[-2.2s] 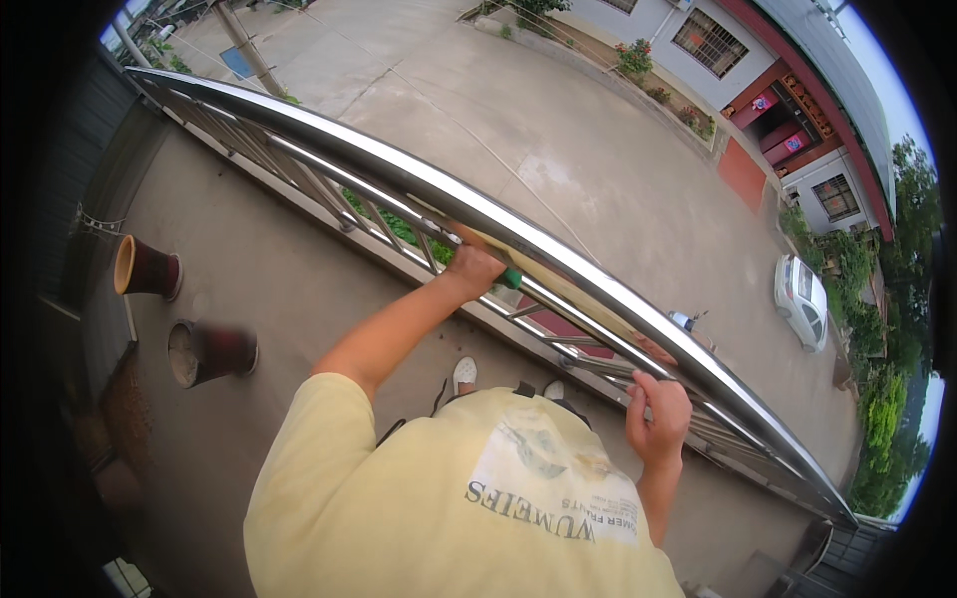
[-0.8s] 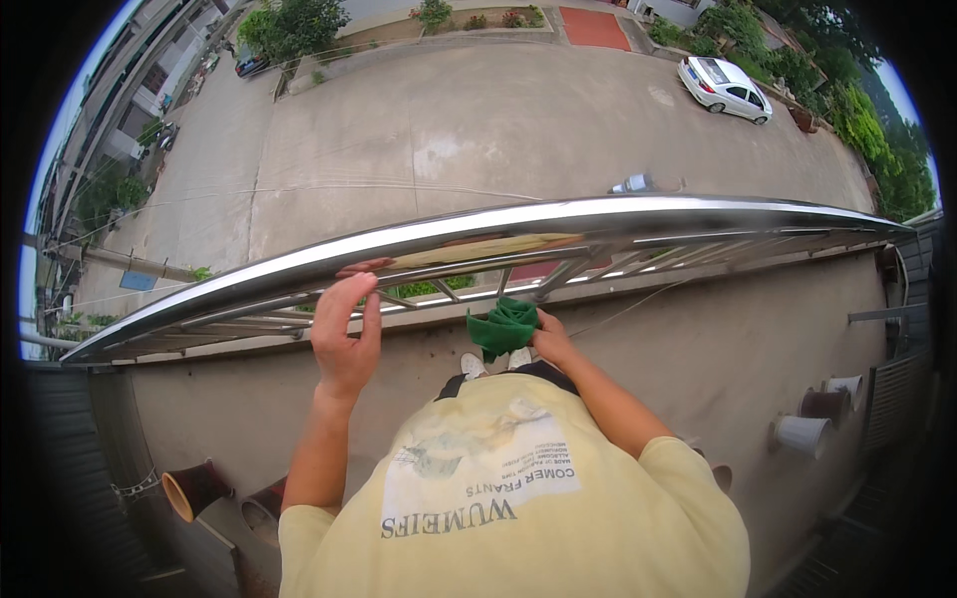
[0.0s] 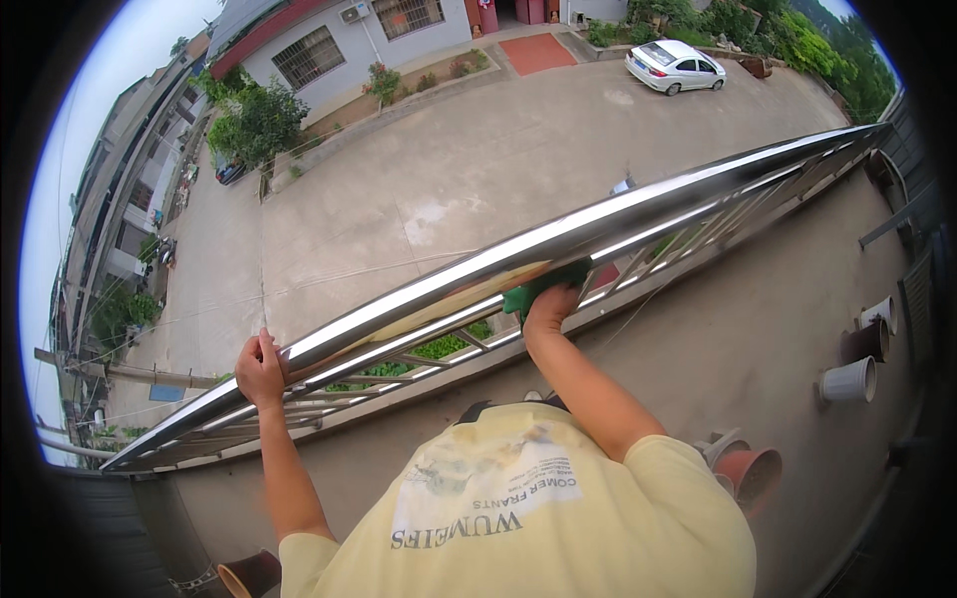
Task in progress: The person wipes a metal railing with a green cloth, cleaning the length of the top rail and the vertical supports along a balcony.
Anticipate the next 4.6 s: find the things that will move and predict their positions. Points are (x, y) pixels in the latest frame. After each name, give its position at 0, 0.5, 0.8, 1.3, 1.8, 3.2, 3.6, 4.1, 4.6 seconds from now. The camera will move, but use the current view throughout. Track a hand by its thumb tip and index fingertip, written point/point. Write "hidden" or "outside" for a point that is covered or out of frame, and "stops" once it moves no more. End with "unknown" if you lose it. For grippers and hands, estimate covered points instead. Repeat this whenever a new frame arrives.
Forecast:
green cloth: (535, 290) (530, 299) (519, 292) (586, 275) (476, 249) (387, 390) (275, 429) (277, 401) (223, 427)
left hand: (262, 329)/(270, 340) (255, 337)/(264, 340) (250, 335)/(261, 337) (256, 332)/(266, 332) (252, 344)/(262, 346) (243, 466)/(242, 461) outside outside (144, 566)/(133, 554)
right hand: (567, 266)/(564, 256) (551, 287)/(552, 275) (519, 289)/(543, 271) (590, 269)/(592, 255) (508, 250)/(505, 239) (387, 365)/(375, 361) (281, 425)/(265, 414) (282, 401)/(263, 385) (229, 431)/(217, 413)

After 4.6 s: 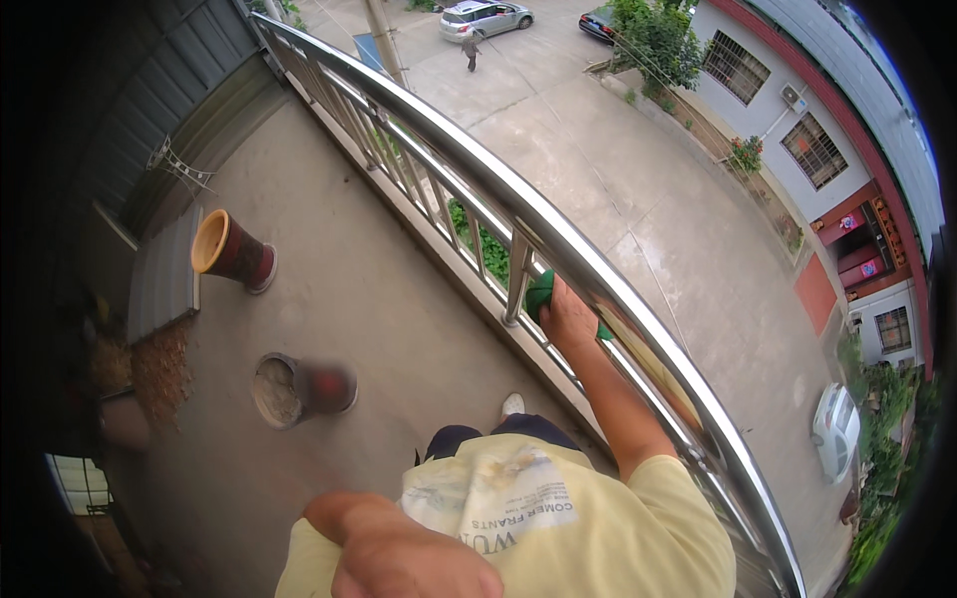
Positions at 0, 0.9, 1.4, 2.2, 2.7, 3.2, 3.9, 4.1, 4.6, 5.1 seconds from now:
green cloth: (543, 296) (654, 409) (582, 347) (529, 282) (585, 350) (583, 364) (636, 400) (631, 397) (616, 373) (649, 416)
left hand: outside (216, 531)/(220, 546) (222, 543)/(221, 552) (310, 568)/(343, 576) (356, 551)/(399, 557) (371, 555)/(416, 562) (384, 568)/(423, 576) (397, 574)/(437, 581) (445, 592)/(481, 588) (470, 596)/(506, 594)
right hand: (546, 311)/(556, 276) (660, 418)/(670, 400) (599, 357)/(614, 331) (539, 288)/(546, 268) (596, 354)/(606, 325) (626, 362)/(630, 335) (641, 411)/(651, 388) (651, 409)/(653, 388) (628, 387)/(639, 364) (652, 432)/(673, 410)

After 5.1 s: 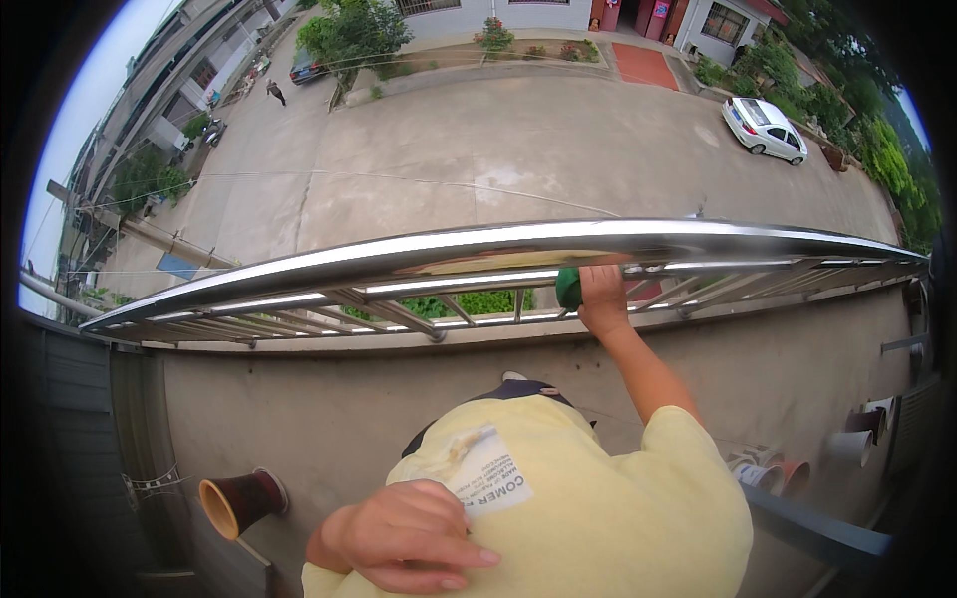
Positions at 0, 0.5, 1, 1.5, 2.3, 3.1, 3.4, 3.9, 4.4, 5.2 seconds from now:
green cloth: (568, 289) (623, 338) (613, 290) (616, 296) hidden (677, 279) (622, 289) (386, 340) (329, 291) (245, 320)
left hand: (467, 584)/(490, 562) (484, 545)/(511, 523) (500, 536)/(533, 512) (501, 520)/(522, 500) (489, 496)/(506, 477) (461, 515)/(484, 495) (410, 532)/(429, 514) (306, 547)/(298, 529) (247, 538)/(234, 518) (164, 388)/(161, 371)
right hand: (587, 296)/(580, 264) (634, 323)/(636, 317) (635, 272)/(631, 265) (630, 290)/(626, 280) (656, 263)/(642, 241) (707, 266)/(696, 254) (640, 269)/(635, 271) (379, 319)/(388, 319) (324, 288)/(335, 262) (242, 329)/(246, 312)

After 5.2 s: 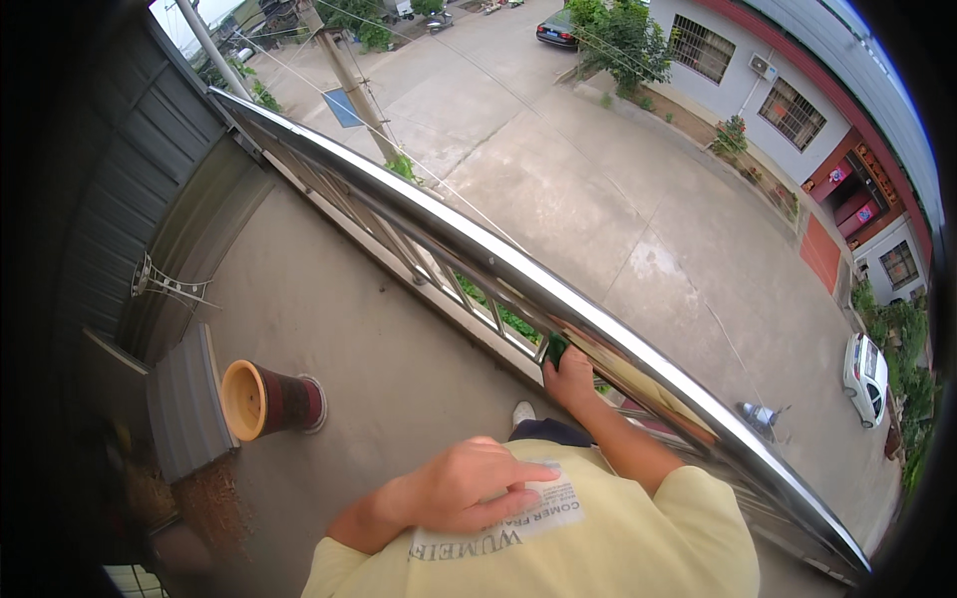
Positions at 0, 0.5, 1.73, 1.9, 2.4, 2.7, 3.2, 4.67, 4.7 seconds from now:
green cloth: (556, 350) (525, 337) (677, 483) (681, 479) (667, 442) (659, 443) (630, 411) (576, 381) (573, 384)
left hand: (529, 497)/(553, 476) (500, 233)/(510, 217) (506, 238)/(484, 243) (503, 233)/(490, 235) (501, 227)/(487, 228) (503, 228)/(490, 231) stops
right hand: (546, 358)/(563, 341) (522, 337)/(532, 321) (673, 481)/(689, 477) (690, 483)/(694, 471) (683, 453)/(690, 435) (672, 452)/(673, 437) (653, 420)/(651, 406) (584, 384)/(583, 369) (581, 384)/(581, 370)

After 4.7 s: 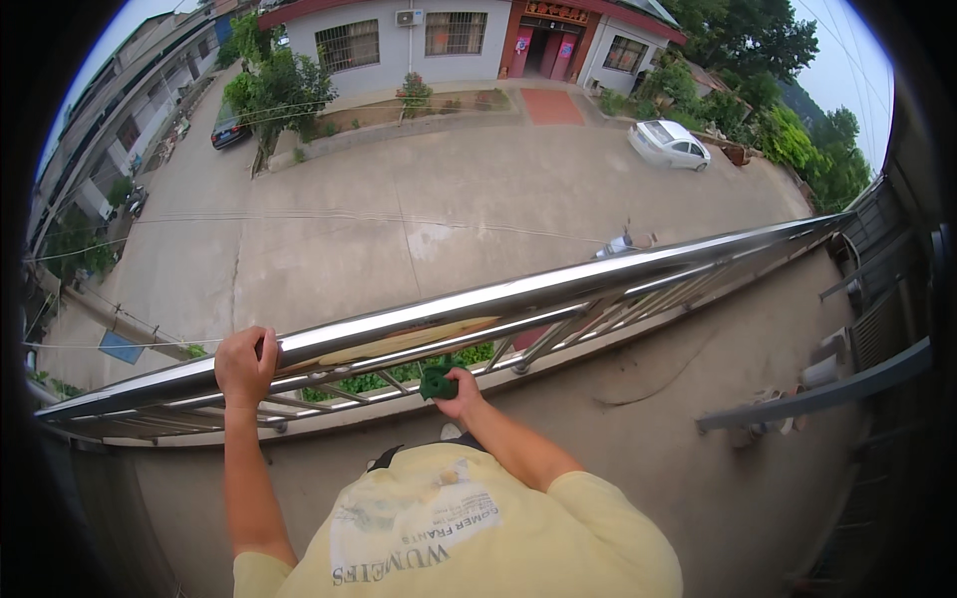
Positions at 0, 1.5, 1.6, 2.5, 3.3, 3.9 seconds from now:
green cloth: (438, 380) (396, 415) (406, 422) (349, 389) (262, 414) (300, 455)
left hand: (270, 332)/(267, 343) (243, 335)/(249, 321) (219, 336)/(221, 322) (183, 361)/(189, 360) (186, 359)/(189, 360) (305, 442)/(302, 420)
right hand: (442, 374)/(432, 365) (384, 432)/(395, 406) (391, 432)/(407, 410) (364, 366)/(356, 363) (261, 412)/(261, 411) (296, 485)/(299, 448)

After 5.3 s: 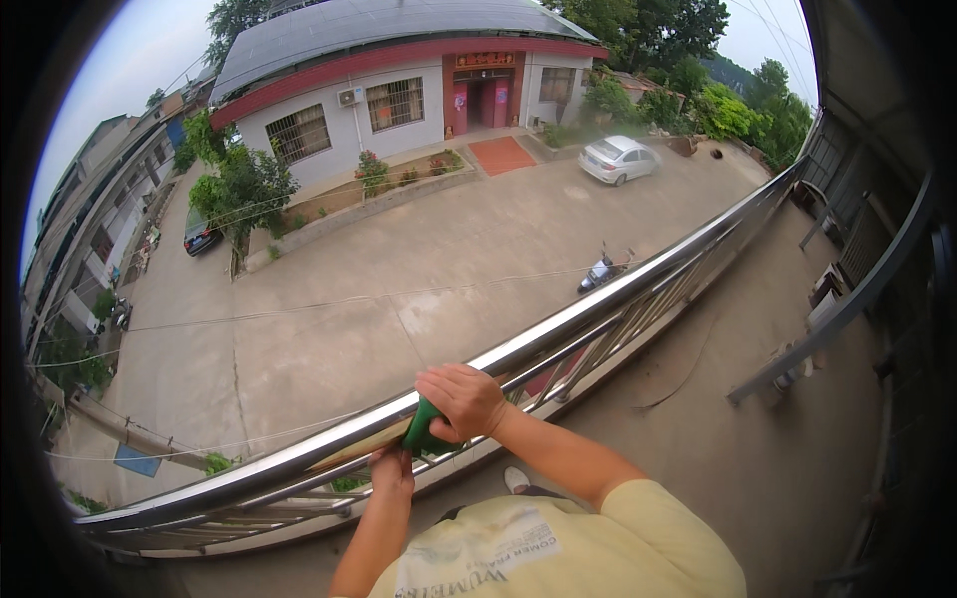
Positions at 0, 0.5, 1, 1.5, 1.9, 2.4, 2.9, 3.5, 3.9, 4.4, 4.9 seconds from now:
green cloth: (423, 428) (426, 428) (429, 426) (427, 431) (438, 427) (464, 441) (463, 460) (476, 452) (472, 447) stops
left hand: (396, 438)/(392, 427) (392, 439)/(389, 431) (405, 427)/(406, 426) (396, 442)/(389, 434) (406, 431)/(408, 429) (464, 452)/(469, 450) (434, 428)/(442, 428) (450, 425)/(459, 421) (459, 415)/(471, 414) (467, 406)/(476, 405) (458, 413)/(471, 407)
right hand: (437, 412)/(423, 383) (437, 414)/(426, 384) (438, 411)/(425, 384) (439, 411)/(424, 383) (441, 406)/(422, 382) (443, 403)/(422, 379) (487, 477)/(476, 467) (497, 464)/(489, 452) (494, 472)/(483, 459) (497, 469)/(487, 456) (500, 462)/(492, 451)

